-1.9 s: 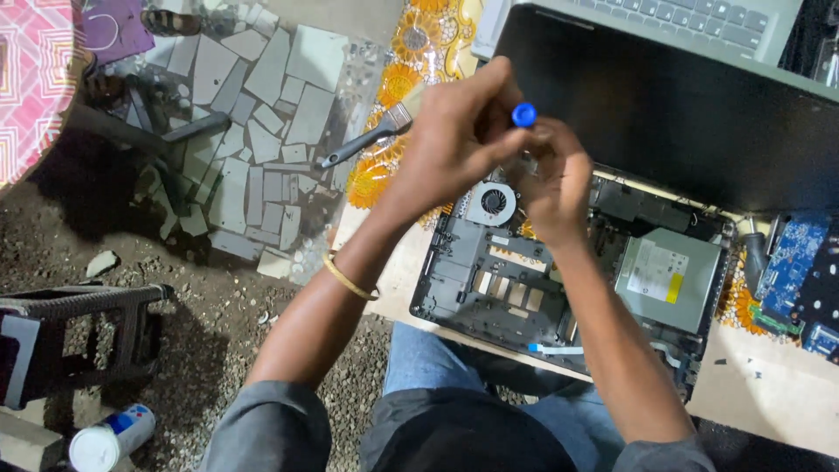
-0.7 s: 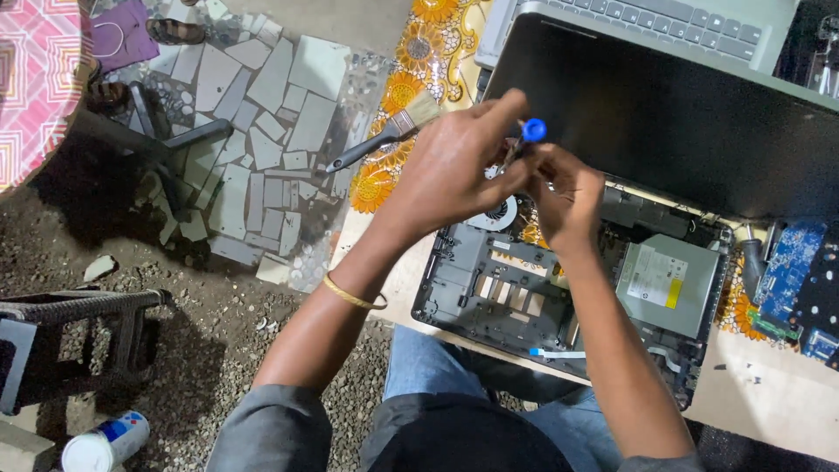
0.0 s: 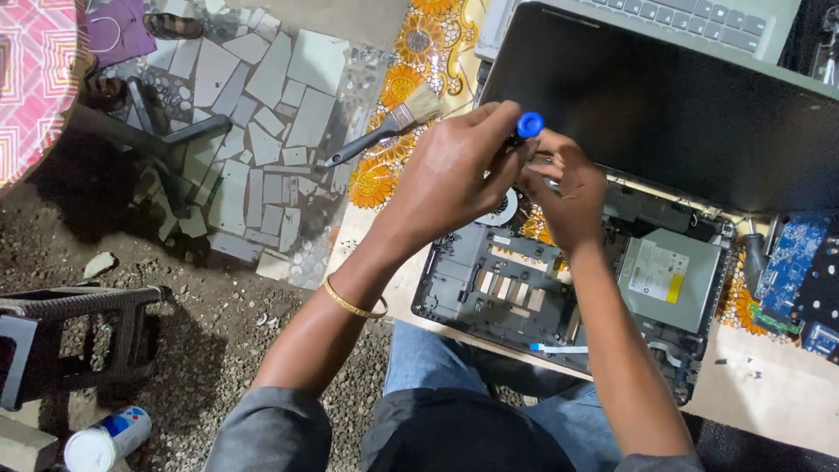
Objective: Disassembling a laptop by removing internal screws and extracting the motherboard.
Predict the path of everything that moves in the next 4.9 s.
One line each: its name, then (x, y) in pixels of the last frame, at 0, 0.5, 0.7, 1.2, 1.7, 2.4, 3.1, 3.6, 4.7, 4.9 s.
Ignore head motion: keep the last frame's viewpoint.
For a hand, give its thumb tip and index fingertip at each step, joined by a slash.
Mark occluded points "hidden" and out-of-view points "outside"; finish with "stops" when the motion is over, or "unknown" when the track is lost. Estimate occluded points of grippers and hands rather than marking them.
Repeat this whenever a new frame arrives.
blue-capped screwdriver: (519, 142) (508, 149) (457, 165) (320, 201) (292, 212) (334, 214) (345, 221) (350, 221) (347, 206) (348, 207)
silver laptop cooling fan: (499, 207) (499, 207) (499, 207) (499, 207) (493, 201) (573, 228) (694, 312) outside outside outside
left hand: (517, 149)/(520, 145) (528, 156)/(515, 150) (477, 167)/(470, 158) (334, 195)/(328, 192) (257, 214)/(266, 204) (325, 250)/(319, 238) (337, 251)/(342, 239) (339, 251)/(343, 236) (322, 232)/(320, 220) (321, 231)/(319, 219)
right hand: (515, 164)/(523, 134) (504, 193)/(503, 171) (485, 198)/(482, 186) (407, 246)/(409, 239) (476, 221)/(505, 172) (610, 230)/(560, 217) (664, 308)/(699, 285) outside (612, 284)/(668, 256) (605, 282)/(667, 253)

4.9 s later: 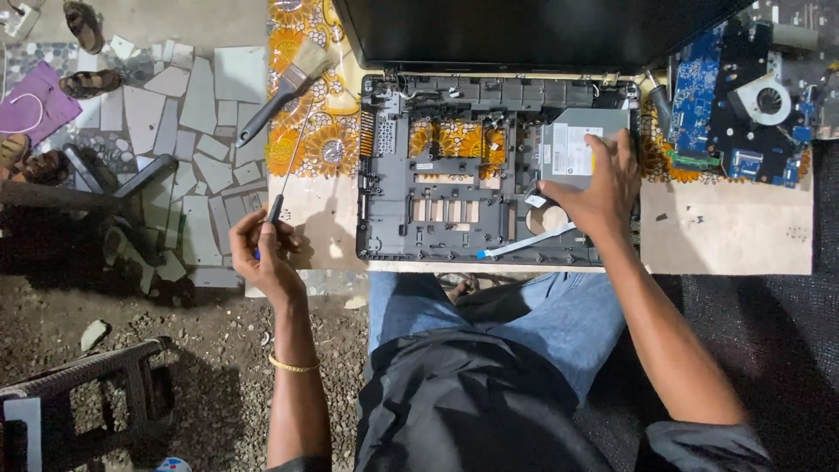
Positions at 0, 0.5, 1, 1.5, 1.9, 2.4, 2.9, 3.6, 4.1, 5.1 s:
blue-capped screwdriver: (282, 191) (410, 245) (466, 228) (471, 197) (487, 177) (533, 145) (446, 206) (465, 192) (448, 200) (256, 233)
small drive connector with short white ribbon cable: (536, 197) (536, 197) (540, 194) (543, 178) (544, 175) (552, 173) (543, 168) (541, 168) (540, 166) (325, 124)
left hand: (263, 221)/(259, 211) (386, 262)/(389, 249) (445, 242)/(453, 235) (449, 211)/(454, 207) (473, 185)/(477, 185) (528, 164)/(526, 156) (422, 213)/(429, 210) (439, 196)/(443, 195) (420, 209)/(425, 204) (237, 271)/(248, 265)
right hand: (542, 181)/(590, 133) (507, 220)/(532, 178) (533, 198)/(548, 192) (546, 182)/(555, 187) (555, 177)/(561, 187) (559, 174)/(565, 185) (548, 157)/(548, 174) (551, 151)/(549, 159) (557, 148)/(554, 155) (329, 147)/(332, 138)

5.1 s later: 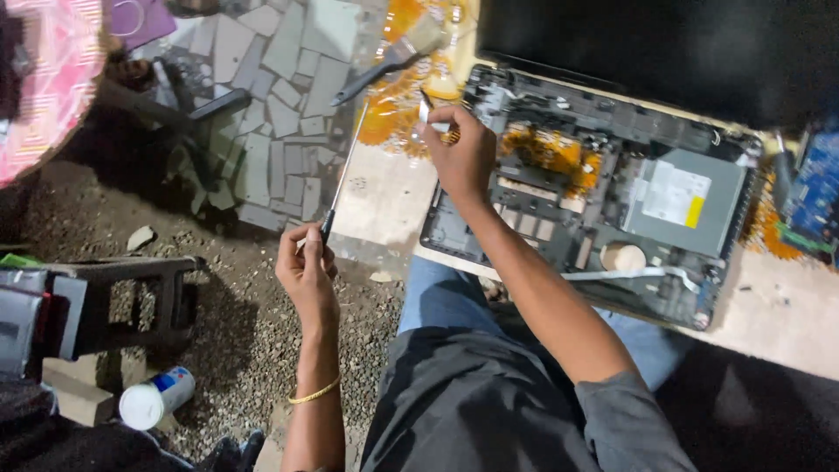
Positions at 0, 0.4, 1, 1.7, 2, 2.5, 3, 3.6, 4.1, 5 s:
blue-capped screwdriver: (337, 197) (340, 199) (534, 234) (541, 230) (531, 229) (542, 235) (538, 244) (603, 192) (593, 194) (566, 186)
small drive connector with short white ribbon cable: (426, 105) (412, 106) (409, 94) stops
left hand: (311, 229)/(322, 225) (312, 229)/(321, 223) (512, 247)/(508, 238) (521, 244)/(516, 236) (514, 240)/(511, 232) (526, 250)/(524, 241) (526, 256)/(521, 249) (583, 187)/(578, 190) (575, 195)/(578, 192) (548, 192)/(549, 183)
right hand: (427, 130)/(432, 122) (424, 128)/(426, 120) (710, 243)/(724, 226) (714, 243)/(730, 221) (711, 223)/(724, 220) (722, 226)/(724, 224) stops

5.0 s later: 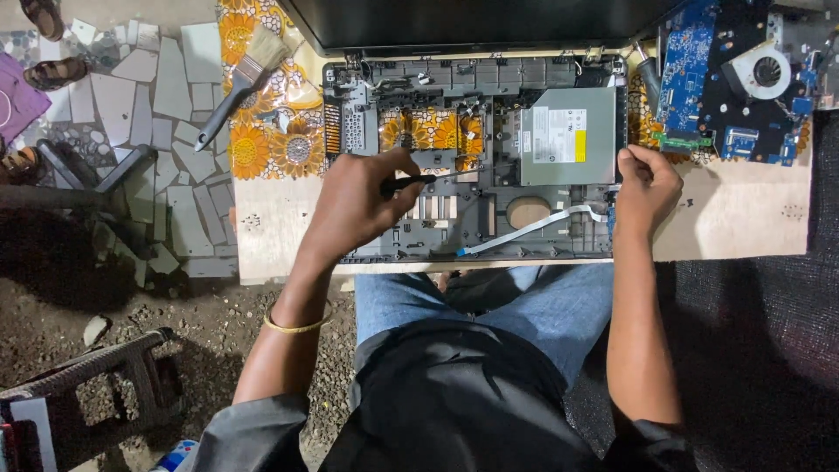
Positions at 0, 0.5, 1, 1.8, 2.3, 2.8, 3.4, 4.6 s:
blue-capped screwdriver: (435, 178) (450, 204) (423, 208) (447, 225) (448, 227) (438, 220) (446, 212) (451, 211)
left hand: (418, 191)/(418, 180) (431, 220)/(429, 213) (407, 221)/(405, 214) (434, 243)/(429, 244) (440, 254)/(435, 249) (428, 243)/(424, 239) (434, 238)/(429, 235) (436, 230)/(436, 229)

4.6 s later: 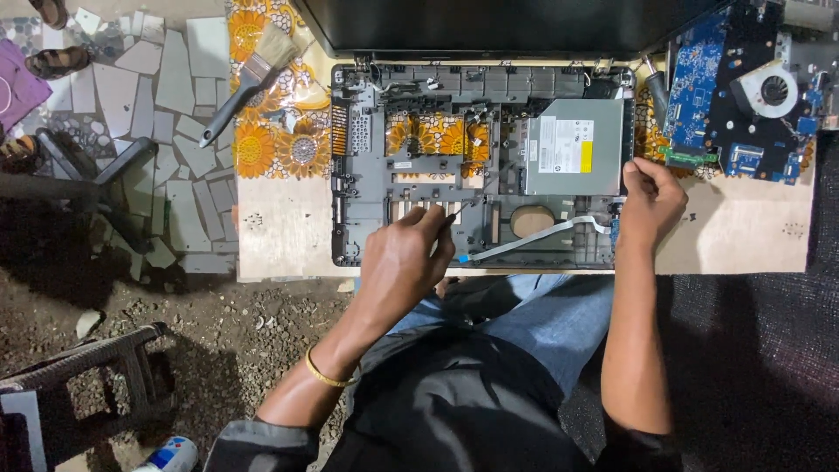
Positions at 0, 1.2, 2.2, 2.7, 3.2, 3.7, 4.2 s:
blue-capped screwdriver: (458, 214) (430, 239) (396, 256) (398, 252) (377, 252) (484, 80) (510, 56)
left hand: (442, 232)/(442, 231) (419, 261)/(413, 256) (382, 290)/(380, 283) (386, 282)/(383, 284) (371, 286)/(366, 266) (521, 77)/(479, 72) (536, 43)/(503, 44)
right hand: (631, 164)/(636, 159) (629, 168)/(633, 158) (520, 319)/(511, 305) unknown

